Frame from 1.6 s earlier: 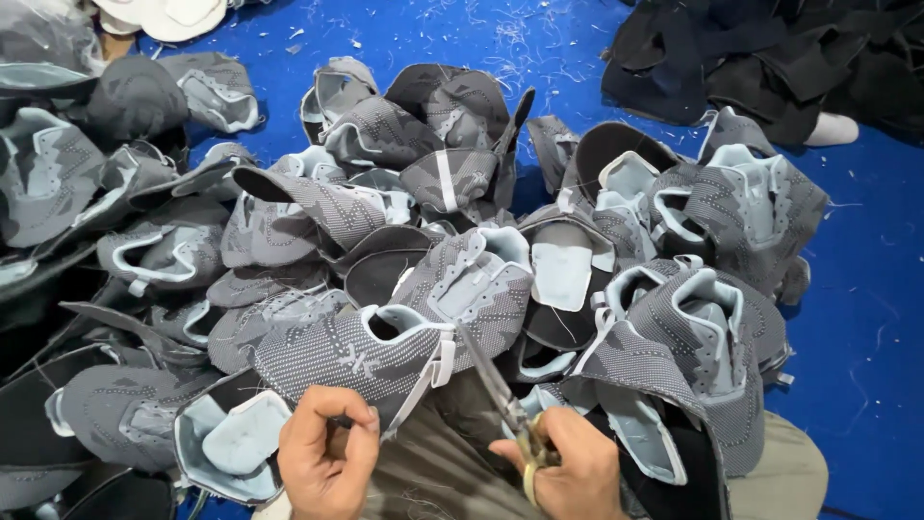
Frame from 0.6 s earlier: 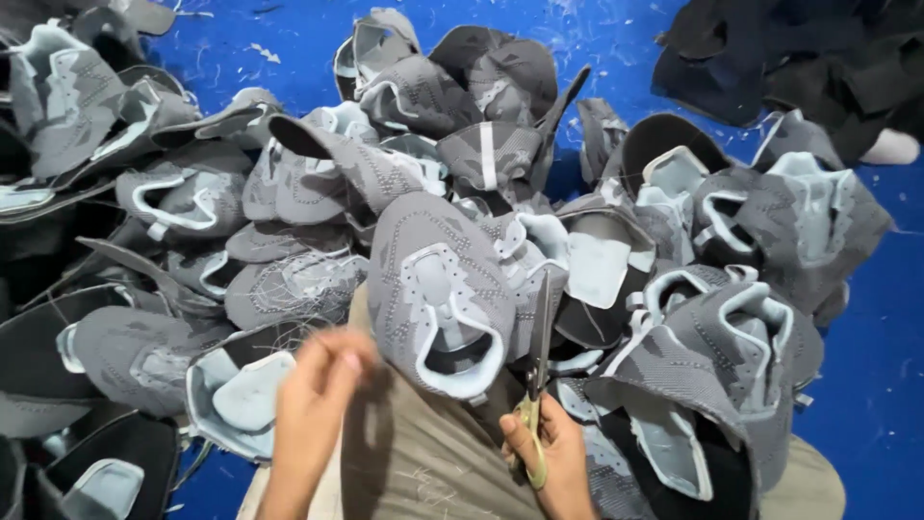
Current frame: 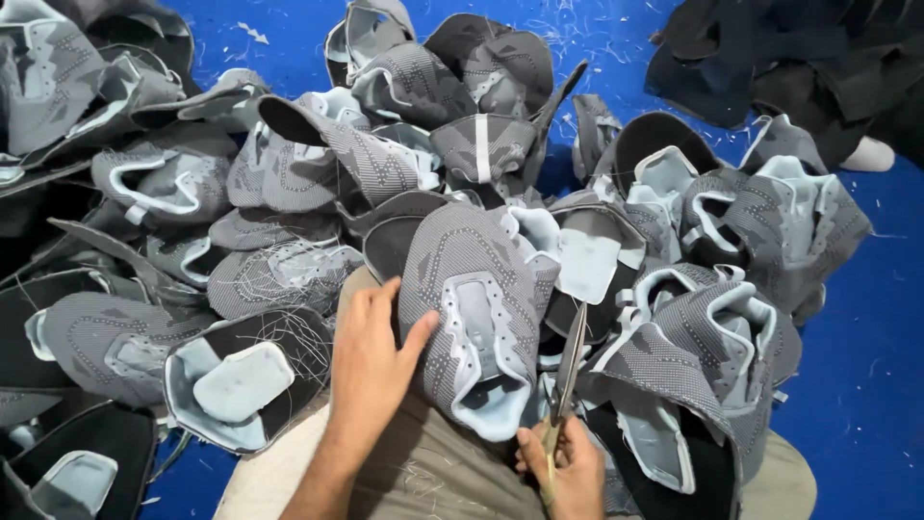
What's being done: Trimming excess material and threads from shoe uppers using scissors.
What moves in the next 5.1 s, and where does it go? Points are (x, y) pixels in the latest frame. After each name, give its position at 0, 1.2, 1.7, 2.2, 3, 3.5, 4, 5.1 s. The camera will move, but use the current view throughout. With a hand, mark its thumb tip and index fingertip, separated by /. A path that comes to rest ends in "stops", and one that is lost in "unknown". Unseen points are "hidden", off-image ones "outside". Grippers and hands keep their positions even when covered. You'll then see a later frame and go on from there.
large scissors with brass handles: (557, 412) (531, 364) (515, 371) (468, 410) (523, 401) (509, 373) (510, 373) (511, 402)
grey knit shoe upper: (469, 315) (453, 311) (445, 307) (445, 293) (430, 288) (445, 301) (451, 309) (327, 202)
left hand: (431, 320)/(391, 275) (396, 361)/(410, 347) (439, 328)/(397, 288) (430, 334)/(416, 331) (421, 298)/(411, 273) (408, 382)/(433, 370) (407, 311)/(399, 299) (328, 282)/(302, 246)
right hand: (522, 432)/(532, 430) (501, 384)/(511, 389) (486, 388)/(491, 396) (475, 463)/(463, 454) (489, 417)/(492, 413) (477, 387)/(482, 386) (480, 393)/(482, 395) (480, 430)/(487, 426)

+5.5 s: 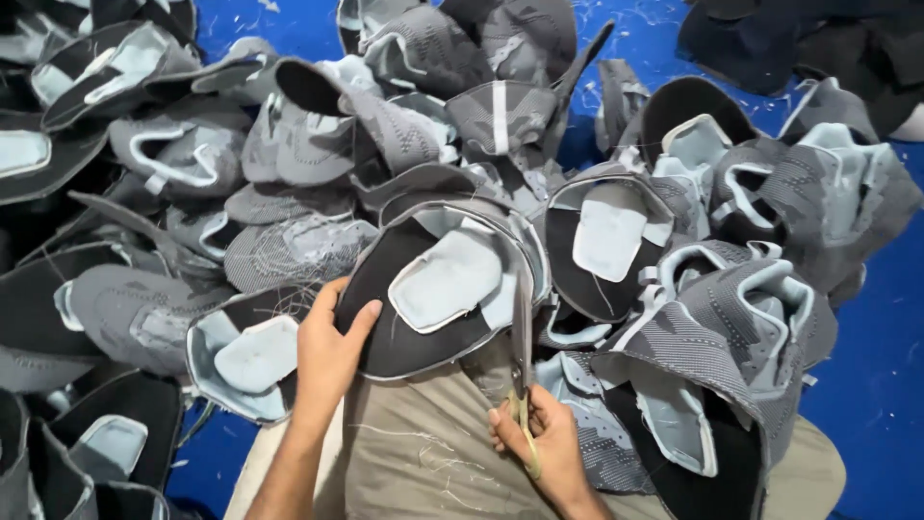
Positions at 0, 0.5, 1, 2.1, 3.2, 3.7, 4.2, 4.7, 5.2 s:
large scissors with brass handles: (521, 378) (499, 401) (493, 387) (488, 402) (505, 344) (518, 388) (507, 407) (500, 409) (515, 386)
grey knit shoe upper: (437, 289) (462, 272) (458, 270) (457, 279) (455, 270) (465, 274) (452, 274) (456, 272) (447, 274)
left hand: (375, 305)/(359, 279) (421, 301)/(428, 266) (426, 294)/(425, 291) (467, 275)/(482, 249) (459, 239)/(457, 239) (426, 248)/(425, 233) (399, 330)/(422, 316) (423, 347)/(403, 301) (418, 349)/(399, 302)
right hand: (493, 415)/(500, 413) (523, 440)/(497, 455) (534, 409)/(500, 436) (515, 434)/(496, 460) (540, 358)/(504, 379) (525, 415)/(515, 440) (496, 444)/(498, 454) (474, 459)/(521, 432) (496, 411)/(542, 408)

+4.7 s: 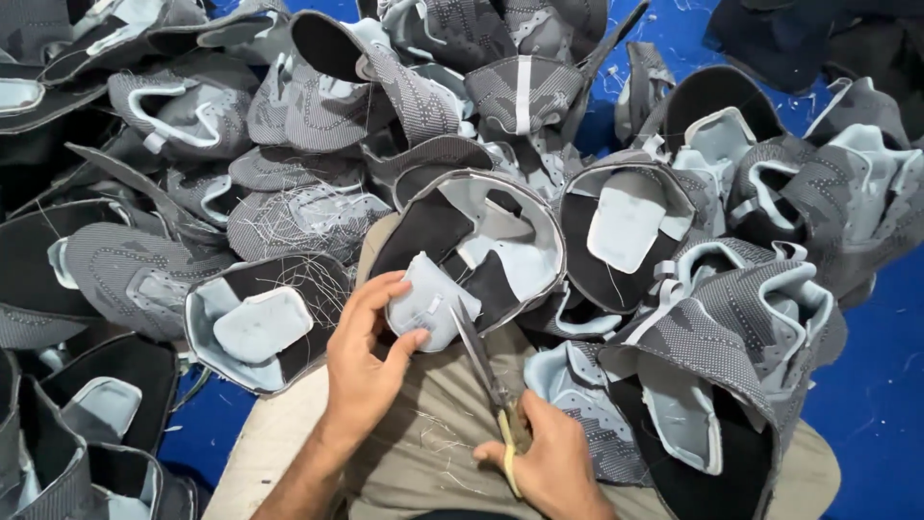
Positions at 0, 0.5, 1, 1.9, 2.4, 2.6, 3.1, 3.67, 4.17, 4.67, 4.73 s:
large scissors with brass handles: (500, 400) (516, 379) (499, 416) (508, 405) (557, 391) (558, 382) (510, 368) (541, 353) (537, 358) (473, 362) (461, 349)
grey knit shoe upper: (462, 260) (453, 262) (462, 255) (468, 259) (464, 260) (424, 241) (420, 256) hidden hidden hidden hidden
grey knit shoe upper: (440, 29) (440, 29) (440, 29) (440, 29) (440, 29) (440, 29) (440, 29) (440, 29) (427, 123) (231, 240) (235, 261)
left hand: (424, 336)/(405, 288) (420, 338)/(401, 288) (416, 314)/(409, 304) (405, 307)/(399, 304) (449, 348)/(455, 264) (387, 290)/(385, 270) (369, 276)/(368, 243) (482, 137)/(472, 46) (419, 162)/(352, 125) (168, 386)/(122, 344) (161, 381)/(126, 339)
right hand: (471, 450)/(519, 423) (496, 403)/(543, 401) (515, 464)/(497, 459) (505, 457)/(496, 449) (519, 412)/(525, 414) (519, 409)/(525, 411) (488, 393)/(534, 388) (513, 379)/(525, 387) (505, 383)/(516, 381) (458, 415)/(464, 387) (445, 399)/(455, 381)

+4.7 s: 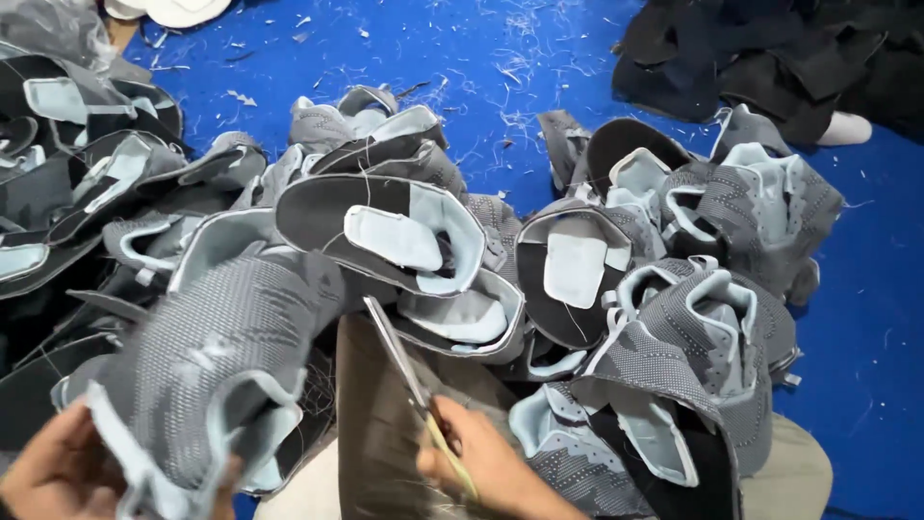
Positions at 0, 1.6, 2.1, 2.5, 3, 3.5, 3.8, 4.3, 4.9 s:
large scissors with brass handles: (424, 407) (354, 424) (386, 425) (411, 425) (442, 425) (481, 453) (462, 448) (458, 472) (451, 462)
grey knit shoe upper: (214, 373) (84, 433) (131, 428) (151, 265) (186, 378) (402, 345) (379, 339) (388, 326) (387, 333)
left hand: (149, 506)/(113, 469) (102, 499)/outside outside outside (90, 431)/(152, 316) (371, 224)/(364, 217) (339, 405)/(304, 375) (359, 388)/(341, 384) (328, 376)/(316, 365)
right hand: (414, 458)/(427, 441) (401, 450)/(377, 496) unknown

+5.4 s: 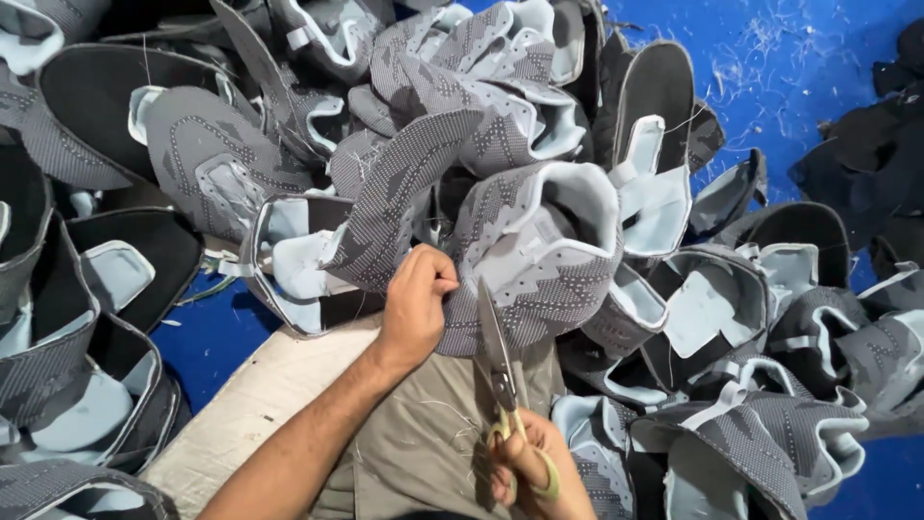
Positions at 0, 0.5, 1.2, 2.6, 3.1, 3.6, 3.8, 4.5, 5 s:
large scissors with brass handles: (505, 394) (498, 383) (481, 389) (453, 344) (451, 340) (523, 440) (556, 446) (529, 414) (530, 385)
grey knit shoe upper: (528, 260) (523, 256) (520, 258) (522, 263) (519, 266) (525, 284) (552, 257) stops
left hand: (443, 281)/(446, 277) (441, 276)/(441, 276) (437, 274)/(436, 276) (446, 266)/(440, 263) (449, 266)/(443, 246) (492, 305)/(485, 270) (513, 345)/(551, 330) (488, 282)/(507, 263) (488, 269)/(487, 265)
right hand: (517, 439)/(497, 452) (514, 429)/(488, 440) (491, 431)/(469, 442) (436, 372)/(414, 380) (437, 363)/(416, 373) (488, 489)/(488, 463) (520, 470)/(521, 453) (570, 466)/(513, 470) (565, 405)/(522, 437)

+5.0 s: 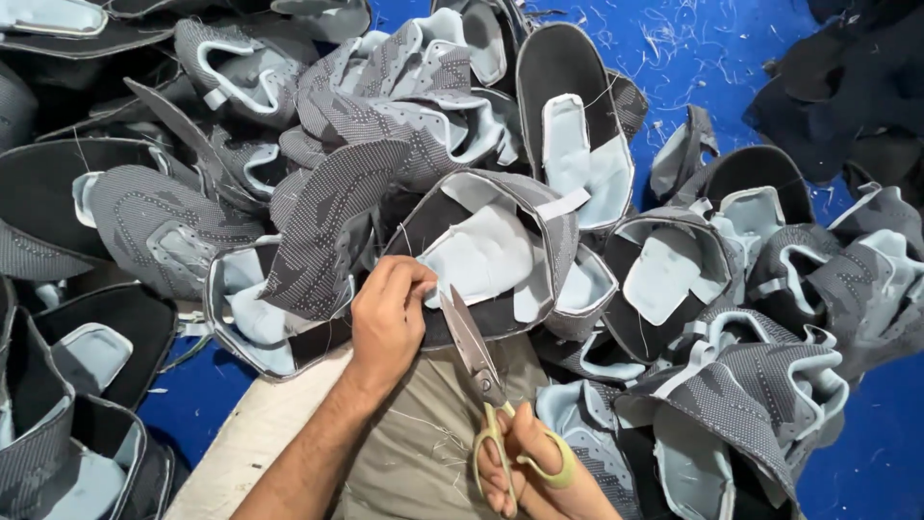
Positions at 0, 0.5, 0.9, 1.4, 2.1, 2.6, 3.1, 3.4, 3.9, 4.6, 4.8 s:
large scissors with brass handles: (489, 390) (487, 379) (477, 366) (520, 435) (526, 387) (522, 358) (520, 368) (510, 360) (504, 392) (499, 399) (514, 392)
grey knit shoe upper: (481, 257) (477, 256) (477, 260) (467, 262) (463, 269) (455, 264) (458, 264) (457, 262) (467, 273) (467, 269) (485, 255)
left hand: (427, 282)/(423, 279) (414, 284)/(416, 270) (413, 275)/(409, 274) (443, 303)/(428, 281) (487, 263)/(468, 250) (480, 260)/(464, 256) (474, 262)/(461, 254) (471, 258)/(458, 252) (399, 236)/(399, 252) (460, 261)/(463, 226) (478, 245)/(481, 216)
right hand: (525, 404)/(489, 443) (524, 396)/(494, 440) (507, 380)/(493, 430) (534, 494)/(513, 488) (519, 427)/(511, 442) (556, 377)/(524, 414) (551, 395)/(521, 424) (545, 379)/(513, 417) (530, 421)/(507, 448) (508, 438)/(497, 450) (506, 431)/(498, 444)

